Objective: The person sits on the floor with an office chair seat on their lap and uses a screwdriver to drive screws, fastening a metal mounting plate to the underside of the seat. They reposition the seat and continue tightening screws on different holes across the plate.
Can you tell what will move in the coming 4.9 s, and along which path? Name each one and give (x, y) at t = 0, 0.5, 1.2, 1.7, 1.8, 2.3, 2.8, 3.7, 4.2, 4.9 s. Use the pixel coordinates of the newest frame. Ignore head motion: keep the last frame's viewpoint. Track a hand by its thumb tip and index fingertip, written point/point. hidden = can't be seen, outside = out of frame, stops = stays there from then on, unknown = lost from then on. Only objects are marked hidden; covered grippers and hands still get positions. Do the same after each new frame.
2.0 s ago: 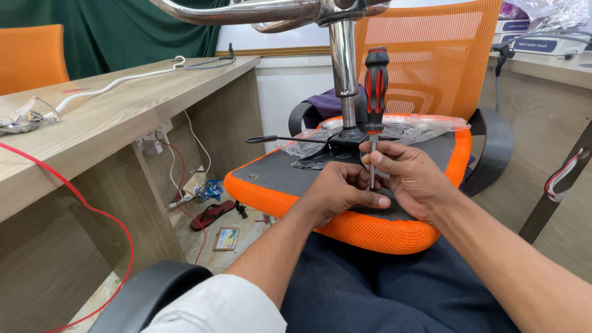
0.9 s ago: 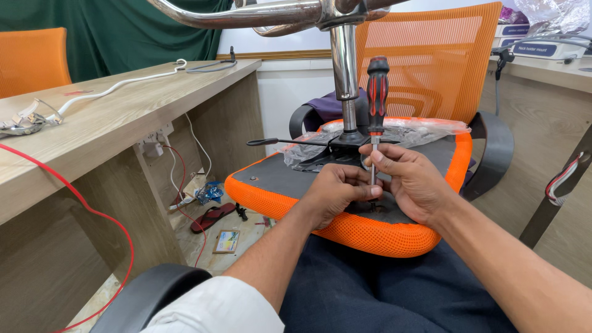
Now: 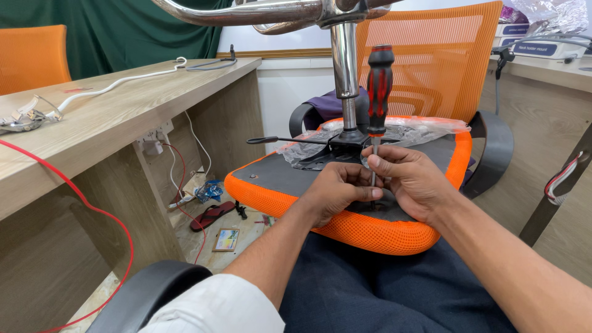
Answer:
red and black screwdriver: (377, 109) (378, 111) (379, 112) (376, 110) (385, 112) (391, 111) (388, 110) (385, 111) (380, 112) (379, 113)
left hand: (381, 195)/(380, 185) (388, 206)/(380, 194) (383, 204)/(382, 187) (377, 203)/(382, 186) (379, 207)/(380, 189) (382, 205)/(383, 189) (380, 206)/(382, 188) (375, 206)/(386, 187) (374, 206)/(387, 188) (383, 186)/(382, 180)
right hand: (376, 157)/(368, 155) (375, 155)/(364, 153) (379, 154)/(372, 151) (378, 157)/(372, 143) (378, 154)/(372, 141) (379, 156)/(376, 153) (376, 150)/(378, 150) (382, 150)/(370, 151) (381, 149)/(366, 151) (374, 150)/(375, 150)

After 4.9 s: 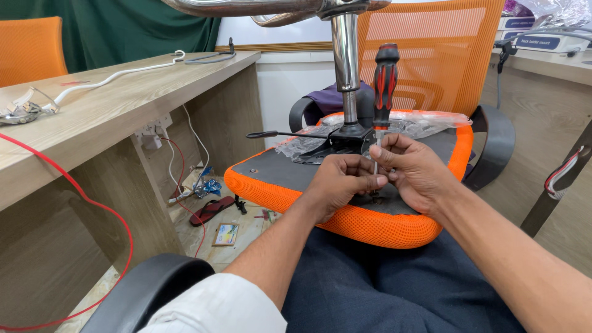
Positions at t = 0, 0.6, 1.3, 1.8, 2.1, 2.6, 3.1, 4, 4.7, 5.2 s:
red and black screwdriver: (382, 105) (383, 105) (381, 107) (384, 108) (380, 109) (385, 110) (389, 100) (395, 83) (390, 92) (386, 103)
left hand: (385, 181)/(384, 175) (385, 173)/(387, 175) (383, 172)/(380, 180) (386, 178)/(383, 179) (385, 177)/(386, 181) (389, 177)/(391, 175) (535, 34)/(518, 53) outside (373, 122)/(367, 104) (391, 180)/(392, 172)
right hand: (376, 144)/(377, 143) (383, 142)/(371, 143) (379, 143)/(368, 142) (381, 144)/(372, 146) (383, 143)/(371, 143) (389, 139)/(376, 140) (389, 141)/(384, 141) (384, 124)/(384, 140) (385, 127)/(382, 125) (386, 136)/(374, 136)

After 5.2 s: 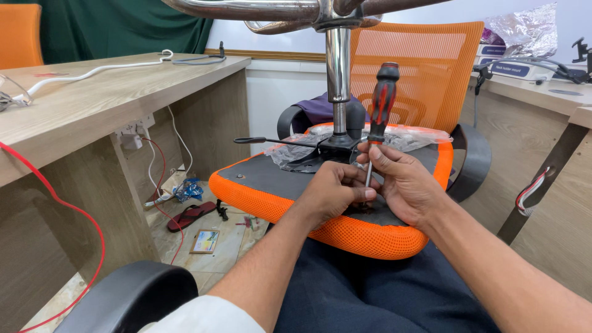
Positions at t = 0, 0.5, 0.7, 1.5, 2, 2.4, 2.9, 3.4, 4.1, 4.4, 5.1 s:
left hand: (381, 194)/(382, 186) (372, 185)/(378, 183) (380, 187)/(377, 186) (378, 189)/(379, 189) (381, 189)/(373, 190) (377, 186)/(371, 188) (381, 187)/(372, 188) (380, 187)/(372, 190) stops
right hand: (378, 151)/(366, 150) (380, 155)/(366, 154) (374, 155)/(366, 154) (381, 157)/(370, 155) (379, 155)/(373, 155) (378, 153)/(370, 156) (384, 148)/(367, 154) (385, 150)/(370, 157) stops

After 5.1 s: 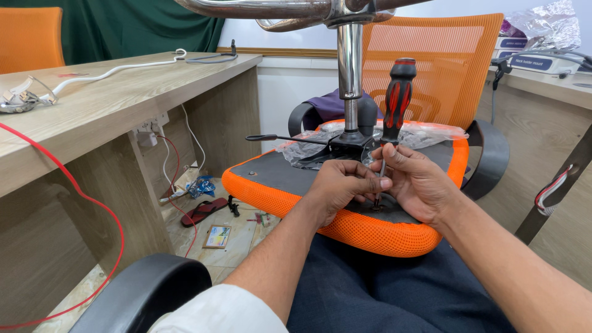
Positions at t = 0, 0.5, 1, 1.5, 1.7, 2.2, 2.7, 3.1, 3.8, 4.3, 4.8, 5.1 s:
red and black screwdriver: (393, 117) (389, 117) (381, 118) (395, 119) (388, 121) (381, 122) (379, 122) (379, 121) (376, 120) (381, 119) (385, 119) (387, 119)
left hand: (387, 185)/(374, 186) (383, 193)/(373, 182) (379, 200)/(371, 184) (385, 198)/(383, 184) (384, 194)/(385, 185) (384, 184)/(384, 191) (387, 185)/(388, 191) (384, 185)/(391, 184) (385, 186)/(389, 187) (383, 186)/(389, 190) (382, 184)/(390, 188) (383, 188)/(398, 185)
right hand: (393, 147)/(380, 155) (392, 145)/(376, 152) (389, 148)/(374, 150) (392, 144)/(379, 147) (383, 150)/(376, 154) (386, 149)/(370, 150) (385, 150)/(373, 152) (386, 147)/(373, 152) (382, 155)/(371, 155) (379, 156)/(371, 154) (380, 153)/(373, 152) (379, 152)/(363, 148)

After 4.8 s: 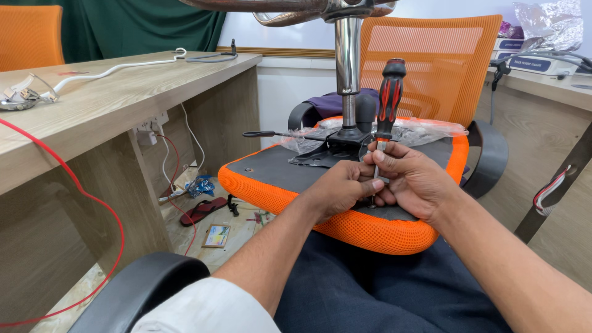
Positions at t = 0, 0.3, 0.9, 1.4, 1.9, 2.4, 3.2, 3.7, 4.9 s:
left hand: (383, 182)/(391, 187) (384, 186)/(398, 184) (383, 196)/(392, 185) (386, 188)/(393, 184) stops
right hand: (380, 151)/(374, 150) (380, 150)/(364, 146) (382, 153)/(368, 148) (384, 156)/(370, 150) (385, 150)/(372, 150) (396, 138)/(376, 140) (392, 137)/(377, 134) (393, 136)/(377, 133) (398, 126)/(378, 126)

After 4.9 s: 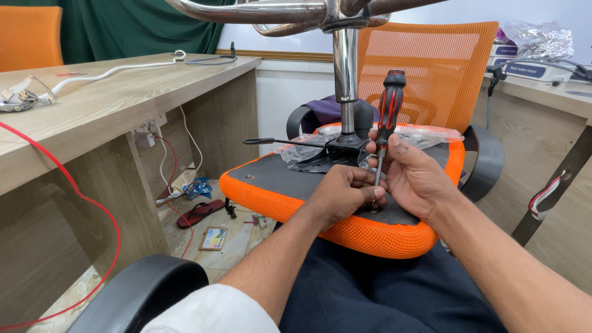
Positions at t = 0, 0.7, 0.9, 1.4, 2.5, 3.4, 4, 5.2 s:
red and black screwdriver: (387, 123) (400, 123) (397, 124) (423, 130) (422, 133) (412, 131) (410, 129) (418, 131)
left hand: (381, 192)/(383, 189) (391, 195)/(388, 194) (392, 194)/(389, 193) (411, 206)/(400, 200) (409, 212)/(400, 204) (409, 216)/(392, 209) (412, 219)/(392, 209) (401, 211)/(400, 200)
right hand: (395, 134)/(375, 133) (403, 108)/(383, 116) (390, 107)/(390, 125) (427, 113)/(411, 132) (430, 141)/(407, 140) (426, 109)/(401, 133) (424, 131)/(402, 137) (406, 153)/(398, 149)

